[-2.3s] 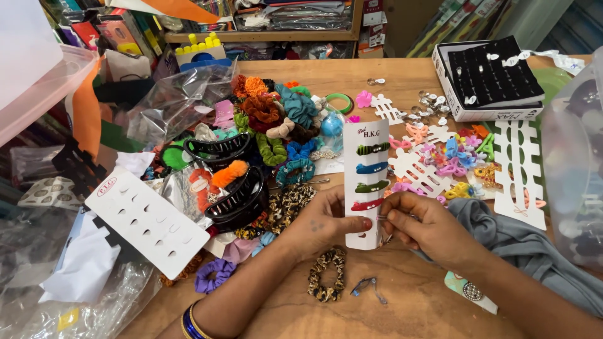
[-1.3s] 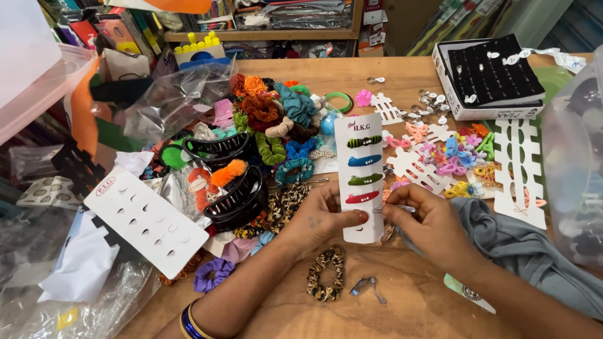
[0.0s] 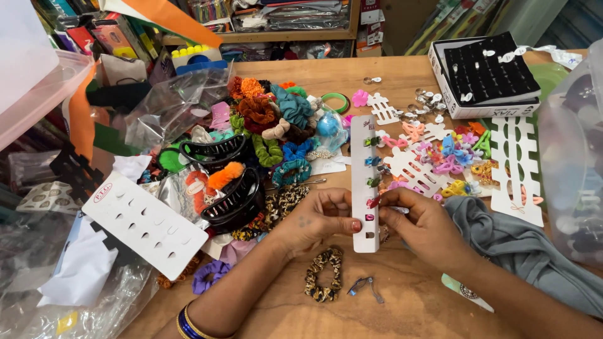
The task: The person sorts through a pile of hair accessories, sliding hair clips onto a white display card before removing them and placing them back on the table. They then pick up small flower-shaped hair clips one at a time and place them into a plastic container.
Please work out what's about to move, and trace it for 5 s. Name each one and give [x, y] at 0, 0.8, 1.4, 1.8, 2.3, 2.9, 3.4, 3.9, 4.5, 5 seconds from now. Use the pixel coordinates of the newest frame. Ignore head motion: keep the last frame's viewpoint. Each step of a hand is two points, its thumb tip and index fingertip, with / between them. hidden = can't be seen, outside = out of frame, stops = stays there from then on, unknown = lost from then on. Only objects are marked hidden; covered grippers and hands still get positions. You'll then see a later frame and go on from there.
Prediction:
left hand: [359, 229]/[367, 211] [356, 212]/[357, 204] [357, 214]/[360, 207] [362, 218]/[364, 213] [368, 222]/[362, 216] [371, 222]/[360, 219] [358, 208]/[370, 194] [359, 208]/[368, 194] [352, 195]/[368, 200] [355, 195]/[365, 204]
right hand: [383, 214]/[375, 207] [392, 213]/[371, 199] [389, 221]/[372, 203] [386, 220]/[373, 203] [384, 220]/[372, 204] [382, 220]/[372, 204] [399, 194]/[384, 191] [392, 200]/[381, 199] [401, 194]/[385, 194] [394, 204]/[384, 196]

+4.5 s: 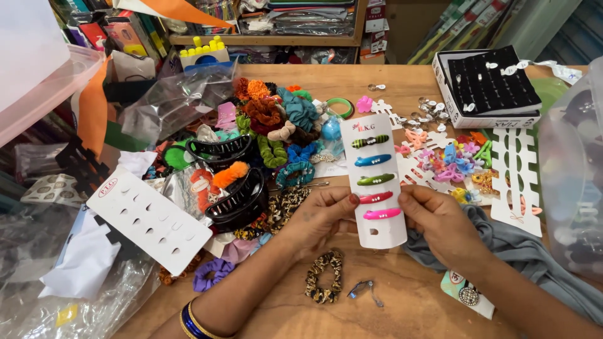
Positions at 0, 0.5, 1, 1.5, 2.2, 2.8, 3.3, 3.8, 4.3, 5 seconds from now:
white H.K.G display card with clips: [374, 181] [377, 186] [370, 198] [374, 203] [379, 197] [314, 148] [320, 151] [333, 159] [338, 159] [366, 169]
bright pink snap hair clip: [382, 214] [379, 219] [380, 230] [380, 237] [384, 227] [327, 167] [328, 170] [338, 181] [344, 184] [370, 203]
purple and black striped snap hair clip: hidden hidden hidden hidden hidden [330, 218] [337, 221] [375, 225] [383, 222] hidden
left hand: [356, 196]/[371, 202] [359, 197]/[368, 207] [358, 198]/[370, 191] [363, 203]/[373, 195] [373, 222]/[372, 182] [306, 160]/[301, 142] [309, 160]/[309, 143] [323, 168]/[321, 145] [330, 173]/[325, 150] [356, 188]/[349, 160]
right hand: [403, 198]/[388, 197] [396, 208]/[386, 199] [398, 210]/[388, 208] [399, 203]/[388, 204] [406, 195]/[394, 192] [385, 249]/[377, 238] [358, 251]/[342, 231] [382, 227]/[383, 222] [392, 212]/[386, 210] [381, 218]/[380, 211]

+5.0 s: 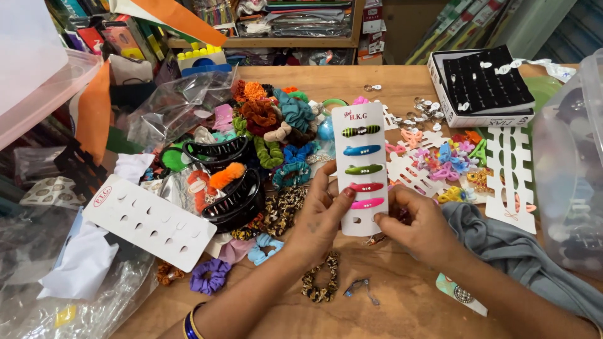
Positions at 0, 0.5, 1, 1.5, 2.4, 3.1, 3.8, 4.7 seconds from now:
white H.K.G display card with clips: [362, 169] [362, 171] [357, 168] [363, 165] [347, 162] [351, 160] [348, 163] [349, 168]
bright pink snap hair clip: [367, 203] [365, 206] [361, 201] [371, 194] [360, 185] [363, 189] [360, 188] [365, 194]
purple and black striped snap hair clip: hidden hidden hidden hidden [380, 198] [384, 201] [377, 201] [368, 213]
left hand: [351, 189]/[345, 161] [348, 191]/[347, 171] [345, 188]/[346, 173] [362, 214]/[366, 188] [356, 210]/[358, 182] [359, 211]/[363, 184] [356, 210]/[358, 185] [361, 217]/[365, 191]
right hand: [378, 218]/[377, 211] [376, 220]/[365, 196] [375, 218]/[374, 207] [394, 202]/[397, 198] [395, 202]/[388, 190] [397, 195]/[387, 198] [387, 208]/[383, 197] [385, 214]/[377, 203]

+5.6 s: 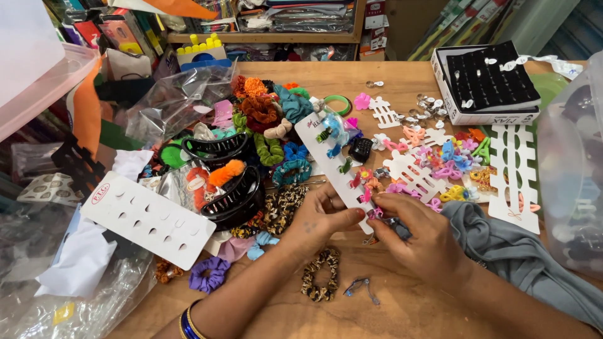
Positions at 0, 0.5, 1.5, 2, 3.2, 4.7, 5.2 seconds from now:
white H.K.G display card with clips: [338, 172] [331, 183] [331, 186] [345, 175] [359, 163] [431, 104] hidden
bright pink snap hair clip: [365, 197] [367, 199] [368, 200] [368, 196] [367, 191] [435, 146] hidden
purple and black striped snap hair clip: [375, 214] [380, 215] [380, 215] [378, 213] [369, 209] [436, 166] hidden
left hand: [362, 212]/[362, 195] [366, 218]/[366, 196] [367, 221]/[367, 206] [363, 214]/[366, 195] [360, 215]/[360, 188] [348, 184]/[349, 183] [353, 193]/[353, 190]
right hand: [375, 224]/[380, 199] [379, 221]/[382, 199] [381, 221]/[383, 201] [402, 187]/[385, 186] [386, 209]/[381, 198] [465, 153]/[463, 143] unknown

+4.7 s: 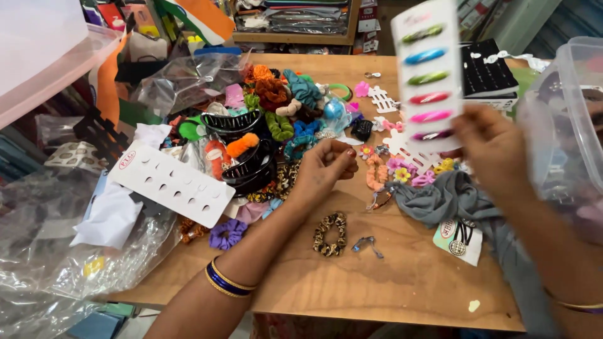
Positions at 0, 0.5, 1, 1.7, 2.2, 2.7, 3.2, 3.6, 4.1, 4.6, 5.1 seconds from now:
pale blue snap hair clip: hidden hidden hidden [373, 195] [375, 195] [378, 183] [349, 227] [388, 163] [345, 189] [405, 157] [385, 185]
left hand: [351, 153]/[352, 153] [355, 162]/[355, 160] [351, 159]/[356, 159] [347, 193]/[366, 177] [364, 211]/[384, 197] [367, 249]/[384, 233] [382, 248]/[396, 232] [384, 253]/[394, 237] [393, 259]/[399, 245] [381, 289]/[381, 275] [351, 274]/[346, 262]

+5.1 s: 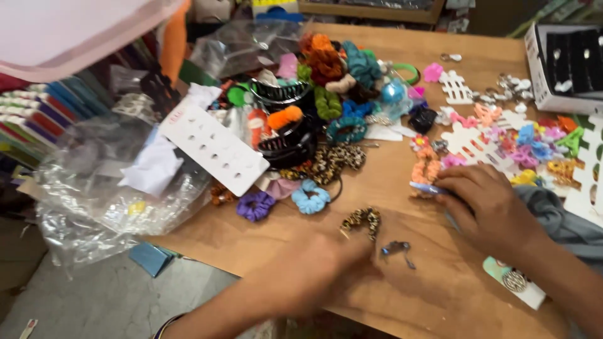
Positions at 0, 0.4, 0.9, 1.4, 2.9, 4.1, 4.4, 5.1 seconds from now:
pale blue snap hair clip: [427, 188] [427, 184] [431, 191] [456, 185] [447, 182] [454, 189] [447, 190] [443, 185]
empty white P.T.G display card: [213, 149] [206, 148] [163, 137] [413, 144] [405, 131] [414, 140] [416, 142] [408, 135]
left hand: [366, 276]/[363, 263] [233, 174]/[207, 161] [215, 173]/[188, 154] [403, 156]/[400, 147] [397, 154]/[400, 130] [411, 190]/[411, 143] [415, 192]/[419, 147] [413, 186]/[413, 146]
right hand: [441, 199]/[441, 184] [437, 197]/[440, 181] [446, 197]/[440, 184] [450, 185]/[461, 176] [452, 190]/[456, 182] [441, 195]/[434, 186] [437, 196]/[430, 188] [442, 194]/[432, 181]

